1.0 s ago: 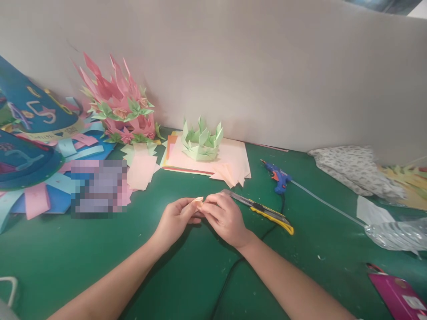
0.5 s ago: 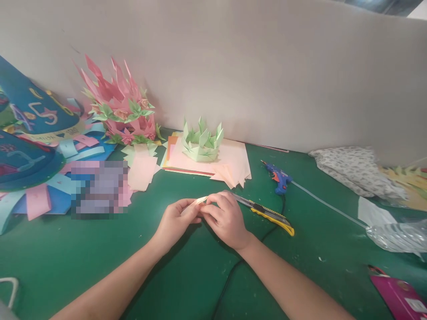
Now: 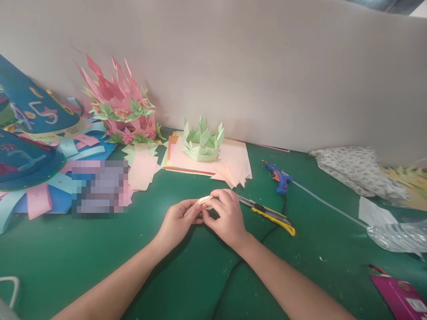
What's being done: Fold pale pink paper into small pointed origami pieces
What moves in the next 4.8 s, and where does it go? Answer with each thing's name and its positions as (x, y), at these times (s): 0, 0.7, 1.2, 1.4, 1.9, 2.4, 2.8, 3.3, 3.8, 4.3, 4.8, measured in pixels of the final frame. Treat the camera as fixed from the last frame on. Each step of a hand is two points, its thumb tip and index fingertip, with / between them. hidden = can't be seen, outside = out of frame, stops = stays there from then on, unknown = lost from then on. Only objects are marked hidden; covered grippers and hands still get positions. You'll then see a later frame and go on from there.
pale pink origami piece: (204, 201) (201, 199) (200, 197) (198, 199) (197, 202) (195, 196) (197, 198) (197, 205) (195, 207) (197, 207) (199, 208)
left hand: (203, 203)/(207, 200) (203, 202)/(207, 201) (201, 200)/(205, 196) (200, 200)/(204, 197) (199, 199)/(203, 197) (195, 195)/(201, 197) (195, 195)/(202, 200) (202, 203)/(202, 203) (201, 206)/(200, 206) (201, 203)/(199, 205) (205, 204)/(202, 207)
right hand: (207, 207)/(205, 208) (205, 206)/(202, 207) (208, 204)/(203, 200) (207, 207)/(201, 202) (204, 210)/(198, 204) (203, 210)/(195, 202) (203, 211)/(194, 203) (205, 208)/(202, 206) (204, 211)/(201, 208) (204, 208)/(201, 204) (207, 204)/(206, 207)

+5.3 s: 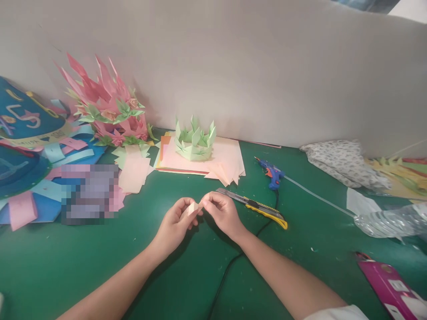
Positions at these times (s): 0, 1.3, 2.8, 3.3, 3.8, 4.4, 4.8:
pale pink origami piece: (194, 208) (194, 210) (196, 208) (200, 207) (198, 210) (195, 219) (198, 212)
left hand: (200, 205)/(196, 210) (201, 211)/(199, 216) (198, 207)/(198, 216) (198, 209)/(198, 215) (198, 207)/(198, 214) (201, 211)/(194, 220) (203, 213)/(200, 217)
right hand: (204, 200)/(203, 212) (203, 207)/(197, 211) (198, 204)/(199, 209) (199, 204)/(200, 209) (198, 203)/(199, 204) (199, 204)/(199, 208) (202, 199)/(202, 198)

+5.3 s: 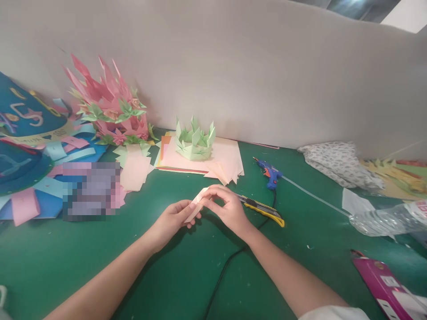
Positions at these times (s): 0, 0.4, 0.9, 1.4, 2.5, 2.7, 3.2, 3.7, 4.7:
pale pink origami piece: (197, 204) (202, 207) (200, 208) (199, 209) (202, 210) (202, 211) (201, 208) (203, 211) (203, 215)
left hand: (197, 202)/(202, 214) (202, 208)/(204, 218) (204, 211)/(202, 215) (204, 212)/(200, 214) (204, 214)/(205, 224) (208, 217)/(205, 222) (208, 218)/(204, 218) (207, 219)/(209, 213) (202, 214)/(201, 211)
right hand: (205, 199)/(204, 199) (212, 209)/(210, 212) (209, 211)/(205, 213) (207, 212)/(205, 214) (210, 209)/(210, 215) (210, 209)/(210, 215) (209, 211)/(208, 212) (211, 212)/(209, 211) (211, 214)/(209, 215)

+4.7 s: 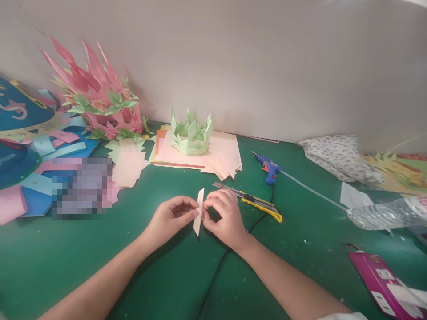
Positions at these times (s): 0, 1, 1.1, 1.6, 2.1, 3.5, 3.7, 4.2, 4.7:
pale pink origami piece: (199, 212) (195, 212) (195, 212) (193, 214) (194, 214) (194, 215) (194, 216) (194, 219) (194, 222)
left hand: (198, 210)/(197, 208) (193, 209)/(195, 212) (193, 209)/(195, 213) (192, 209)/(194, 213) (192, 214)/(192, 217) (190, 214)/(191, 213) (190, 214)/(191, 214) (191, 218)/(190, 222) (188, 219)/(189, 224)
right hand: (207, 210)/(205, 211) (203, 208)/(200, 210) (203, 208)/(200, 211) (199, 210)/(200, 211) (200, 210)/(198, 212) (197, 213)/(198, 216) (198, 214)/(198, 216) (198, 218)/(199, 220) (196, 217)/(198, 221)

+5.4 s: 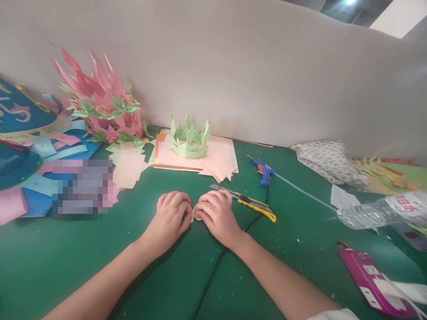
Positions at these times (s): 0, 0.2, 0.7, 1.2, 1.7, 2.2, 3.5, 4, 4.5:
pale pink origami piece: (195, 215) (194, 215) (193, 215) (192, 204) (193, 208) (187, 209) (179, 202) (176, 199) (179, 197)
yellow utility knife: (248, 201) (248, 201) (248, 201) (248, 201) (248, 201) (248, 201) (240, 159) (235, 163) (235, 163)
blue hot glue gun: (264, 171) (264, 171) (264, 171) (264, 171) (264, 171) (264, 171) (264, 171) (262, 169) (273, 157)
left hand: (190, 212)/(191, 216) (190, 213)/(190, 218) (188, 215)/(191, 219) (185, 206)/(187, 208) (191, 209)/(190, 207) (189, 206)/(187, 206) (179, 201)/(175, 201) (178, 196)/(174, 199) (183, 196)/(180, 193)
right hand: (199, 208)/(198, 215) (199, 209)/(197, 215) (197, 212)/(194, 211) (202, 209)/(199, 203) (199, 210)/(195, 208) (216, 198)/(215, 193) (243, 164)/(244, 164) (261, 171)/(269, 177) (266, 168)/(262, 169)

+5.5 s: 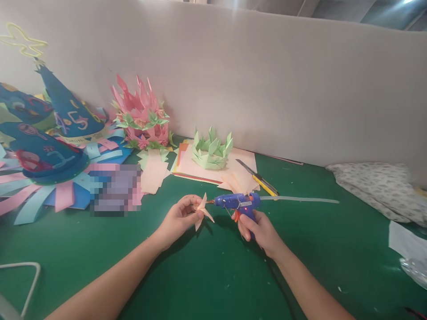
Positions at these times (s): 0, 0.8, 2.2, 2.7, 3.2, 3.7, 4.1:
blue hot glue gun: (240, 204) (235, 210) (240, 206) (248, 200) (282, 190) (283, 197) (283, 197)
right hand: (240, 213)/(234, 220) (234, 221)/(235, 229) (236, 217)/(240, 231) (243, 211)/(244, 212) (280, 195)/(282, 199) (289, 195)/(292, 203) (212, 224)/(215, 219)

